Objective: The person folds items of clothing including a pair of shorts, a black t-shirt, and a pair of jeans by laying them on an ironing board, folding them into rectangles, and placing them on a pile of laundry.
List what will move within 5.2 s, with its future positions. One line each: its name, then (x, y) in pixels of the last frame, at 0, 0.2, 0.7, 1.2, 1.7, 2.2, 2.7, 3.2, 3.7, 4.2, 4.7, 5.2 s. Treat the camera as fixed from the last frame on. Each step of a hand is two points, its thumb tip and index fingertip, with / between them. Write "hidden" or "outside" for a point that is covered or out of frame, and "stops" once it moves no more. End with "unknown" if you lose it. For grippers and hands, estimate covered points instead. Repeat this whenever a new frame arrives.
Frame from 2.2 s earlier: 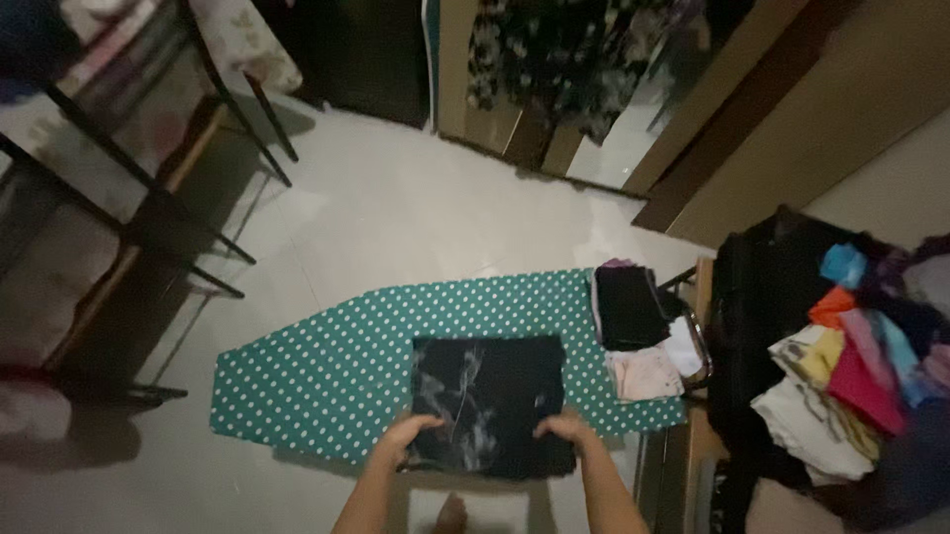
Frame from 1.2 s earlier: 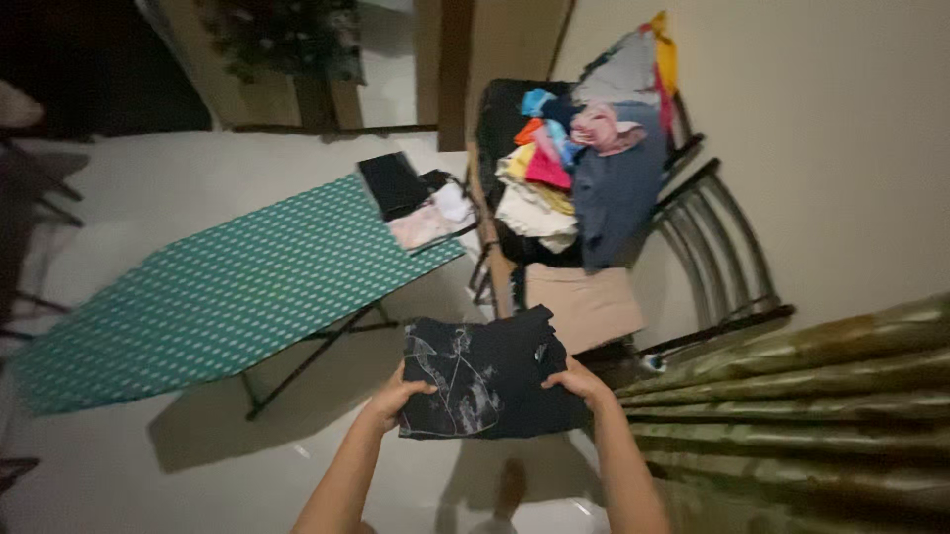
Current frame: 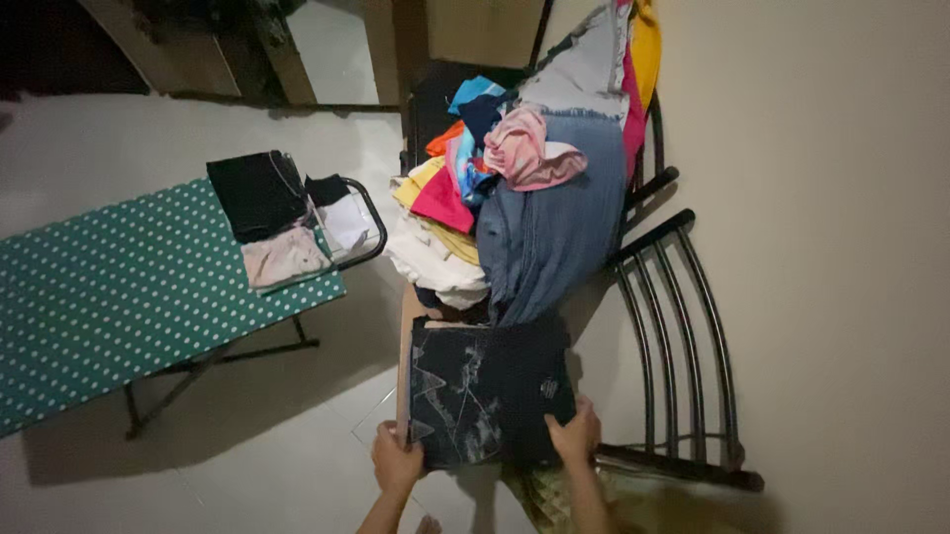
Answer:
small pink garment: (527, 148) (527, 148) (527, 148) (527, 148) (538, 157) (650, 222) (630, 249) (613, 197) (594, 140) (596, 142) (596, 142) hidden
blue jeans with elastic waistband: (549, 230) (549, 230) (549, 230) (549, 230) (549, 230) (545, 227) (575, 203) (623, 120) (445, 113) (426, 269) outside outside
left hand: (425, 442)/(407, 421) (457, 421)/(448, 374) (450, 414)/(436, 366) (447, 298)/(430, 270) (443, 254)/(426, 237) (534, 297)/(484, 281) (599, 268)/(577, 251) (569, 81)/(554, 48) (420, 92)/(422, 75) (293, 339)/(293, 295) outside outside
right hand: (546, 413)/(575, 390) (508, 395)/(537, 355) (508, 368)/(530, 349) (520, 222)/(556, 209) (539, 170)/(546, 157) (674, 217)/(664, 203) (643, 237)/(638, 237) (682, 153)/(668, 144) (589, 136)/(611, 129) (400, 288)/(383, 215) outside outside

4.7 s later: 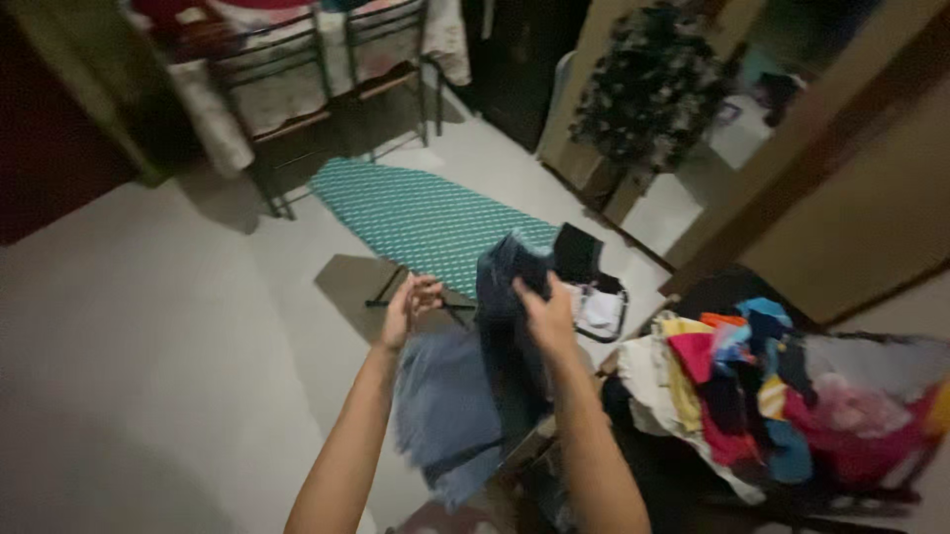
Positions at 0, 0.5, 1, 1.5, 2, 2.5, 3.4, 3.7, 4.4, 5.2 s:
blue jeans with elastic waistband: (482, 371) (360, 363) (319, 345) (261, 329) (227, 346) (249, 360) (232, 257) (240, 276) (262, 261) (282, 271)
left hand: (411, 274)/(438, 278) (328, 302)/(312, 272) (291, 295)/(328, 297) (190, 263)/(233, 266) (162, 308)/(151, 307) (216, 290)/(200, 276) (243, 265)/(229, 248) (261, 272)/(253, 262) (236, 285)/(215, 240) (251, 293)/(232, 246)
right hand: (516, 281)/(522, 260) (368, 282)/(364, 280) (295, 296)/(280, 285) (272, 334)/(256, 308) (254, 284)/(248, 284) (237, 310)/(237, 302) (245, 231)/(245, 226) (237, 241)/(237, 237) (269, 251)/(266, 249) (319, 333)/(316, 335)

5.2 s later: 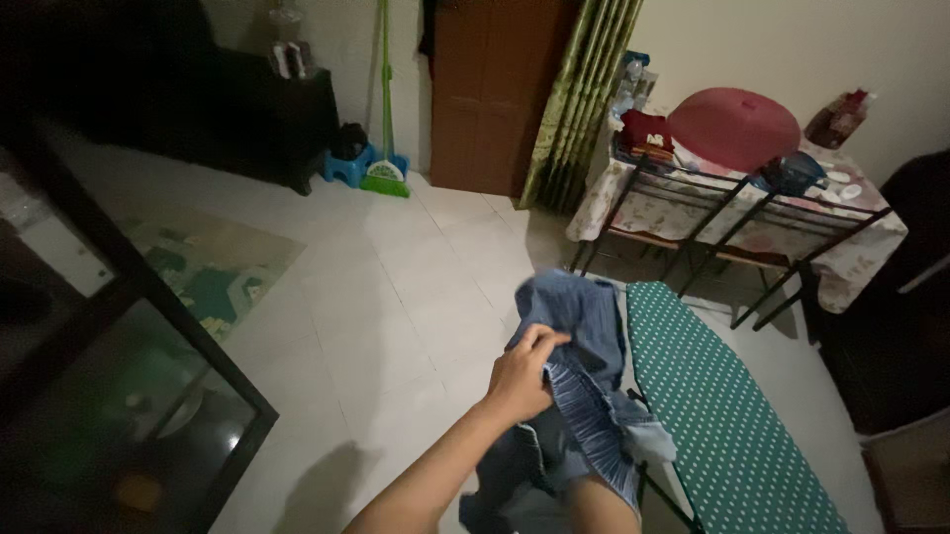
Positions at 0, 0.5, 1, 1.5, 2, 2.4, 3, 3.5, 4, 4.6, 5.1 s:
blue jeans with elastic waistband: (572, 378) (545, 416) (497, 406) (542, 446) (555, 475) (570, 468) (691, 518) outside outside outside outside
left hand: (547, 385)/(564, 341) (551, 409)/(545, 405) (467, 333)/(459, 343) (556, 418)/(570, 367) (552, 383)/(547, 390) (521, 375)/(512, 389) (628, 487)/(615, 450) (622, 476)/(619, 485) (610, 458)/(609, 432) (721, 533)/(690, 479) (673, 462)/(689, 468)
right hand: (546, 441)/(541, 439) (516, 417)/(509, 417) (471, 396)/(464, 398) (537, 402)/(528, 405) (574, 434)/(563, 434) (643, 463)/(627, 460) (760, 504)/(745, 488) outside outside outside outside

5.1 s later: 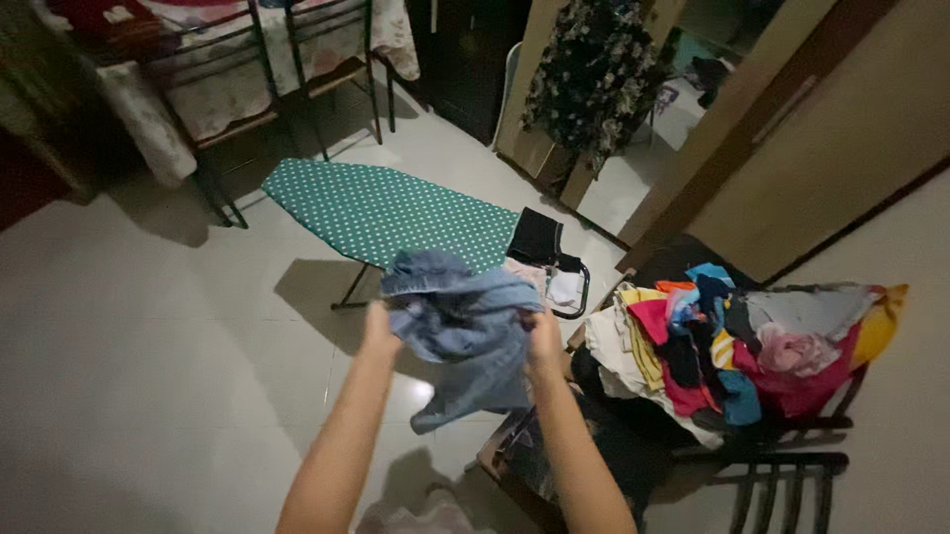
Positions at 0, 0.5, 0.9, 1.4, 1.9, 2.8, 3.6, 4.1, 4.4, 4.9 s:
blue jeans with elastic waistband: (460, 323) (427, 330) (486, 341) (480, 306) (492, 356) (490, 355) (428, 369) (414, 316) (356, 299) (286, 315)
left hand: (395, 290)/(407, 284) (474, 306)/(459, 278) (501, 362)/(515, 345) (458, 311)/(465, 289) (513, 372)/(518, 374) (449, 343)/(467, 324) (332, 354)/(323, 347) (310, 285)/(345, 279) (191, 273)/(229, 244) (263, 247)/(297, 231)
right hand: (529, 313)/(527, 297) (474, 337)/(475, 324) (465, 318)/(464, 308) (446, 304)/(443, 295) (447, 318)/(443, 311) (432, 329)/(426, 325) (509, 314)/(501, 316) (510, 287)/(512, 291) (490, 312)/(505, 314) (386, 301)/(399, 279)

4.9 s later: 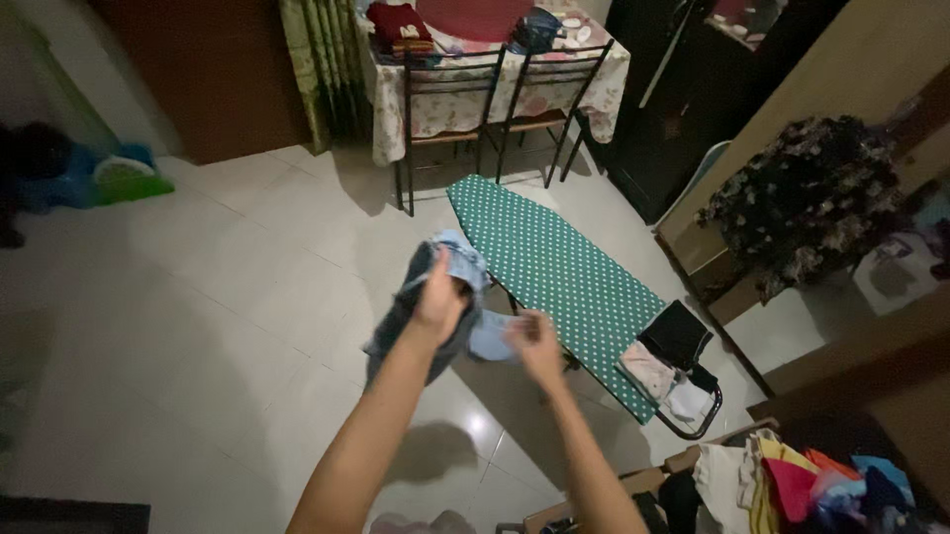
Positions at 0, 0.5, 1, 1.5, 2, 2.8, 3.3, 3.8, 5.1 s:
blue jeans with elastic waistband: (430, 311) (458, 315) (498, 337) (467, 344) (485, 346) (439, 346) (500, 290) (488, 359) (501, 365)
left hand: (439, 248)/(468, 244) (455, 270)/(446, 273) (456, 322)/(462, 312) (421, 288)/(429, 279) (415, 312)/(428, 305) (490, 298)/(483, 279) (437, 372)/(431, 371) (464, 277)/(487, 280) (506, 337)/(507, 339)
right hand: (509, 333)/(527, 317) (547, 276)/(550, 272) (536, 268)/(545, 251) (571, 268)/(565, 260) (535, 296)/(534, 282) (470, 306)/(475, 276) (566, 190)/(583, 184) (503, 327)/(501, 314) (527, 316)/(526, 310)

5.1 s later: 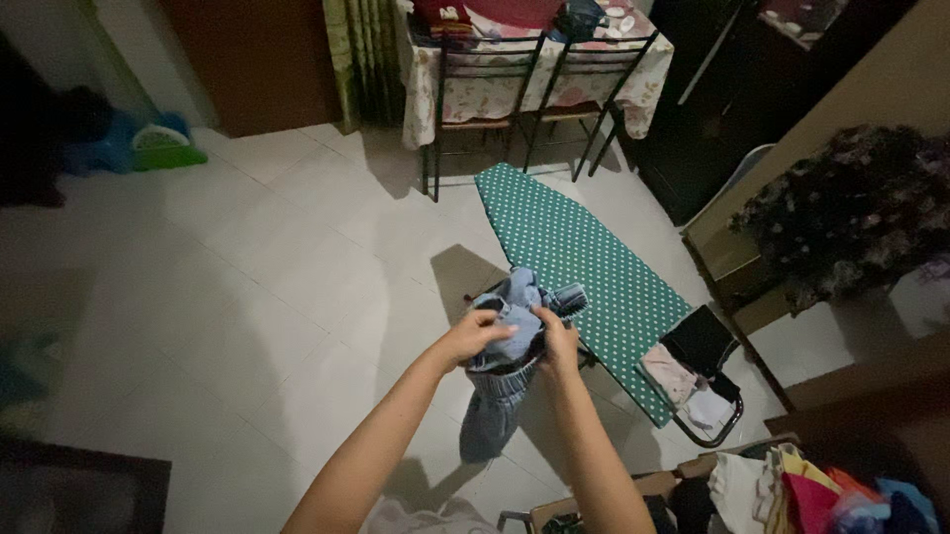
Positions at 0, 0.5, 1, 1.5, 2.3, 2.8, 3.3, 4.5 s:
blue jeans with elastic waistband: (508, 356) (510, 349) (515, 338) (530, 344) (489, 365) (510, 371) (506, 349) (482, 342)
left hand: (513, 328)/(514, 330) (500, 324)/(481, 323) (466, 288)/(451, 289) (478, 295)/(466, 261) (494, 280)/(497, 272) (435, 341)/(456, 336) (413, 287)/(420, 276) (433, 307)/(417, 288)
right hand: (535, 308)/(534, 303) (543, 310)/(550, 306) (558, 311)/(572, 310) (571, 313)/(580, 310) (525, 323)/(522, 312) (567, 306)/(562, 308) (578, 309)/(573, 310) (583, 302)/(577, 286)

